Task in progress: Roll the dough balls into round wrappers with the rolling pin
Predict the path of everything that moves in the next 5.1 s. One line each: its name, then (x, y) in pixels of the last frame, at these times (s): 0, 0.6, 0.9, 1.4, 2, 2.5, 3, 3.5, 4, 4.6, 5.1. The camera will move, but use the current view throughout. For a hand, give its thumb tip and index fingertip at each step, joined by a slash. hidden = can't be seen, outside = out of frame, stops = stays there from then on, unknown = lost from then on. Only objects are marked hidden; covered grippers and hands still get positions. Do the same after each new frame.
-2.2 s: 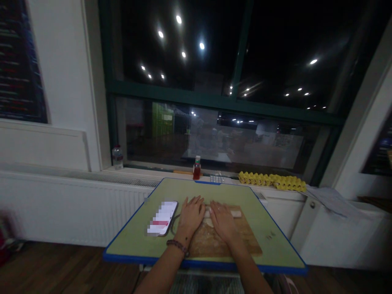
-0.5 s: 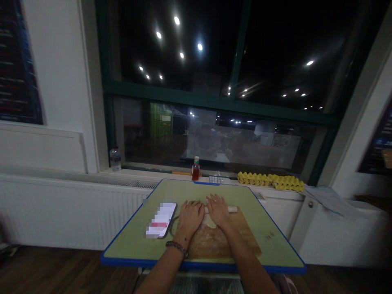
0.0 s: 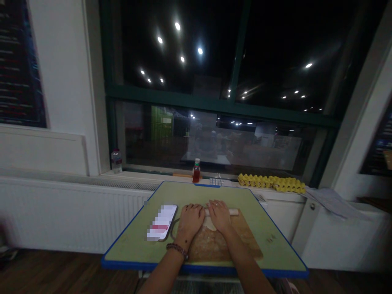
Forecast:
right hand: (210, 205)/(208, 203) (211, 205)/(209, 208) (212, 205)/(210, 209) (212, 206)/(211, 210) (212, 206)/(211, 210) (212, 207)/(211, 210) (212, 206)/(211, 211) (212, 206)/(212, 211) (215, 205)/(215, 210) (214, 206)/(214, 210) (211, 208)/(210, 212)

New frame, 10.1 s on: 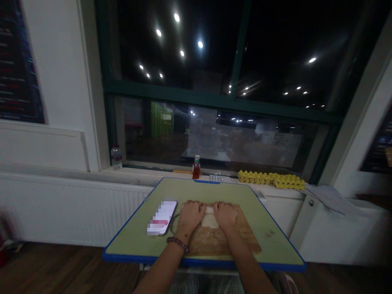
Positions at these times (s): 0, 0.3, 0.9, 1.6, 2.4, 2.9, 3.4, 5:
wooden rolling pin: (209, 210) (209, 210) (210, 211) (210, 210) (209, 212) (210, 216) (209, 216) (209, 223)
left hand: (204, 205)/(202, 209) (203, 205)/(202, 210) (204, 205)/(202, 210) (206, 204)/(204, 201) (204, 207)/(204, 204) (204, 216)/(205, 208) (205, 221)/(208, 211) (208, 215)/(208, 207)
right hand: (219, 206)/(219, 208) (218, 205)/(219, 208) (218, 206)/(218, 207) (217, 205)/(216, 205) (216, 206)/(216, 204) (217, 214)/(214, 209) (211, 207)/(210, 203) unknown

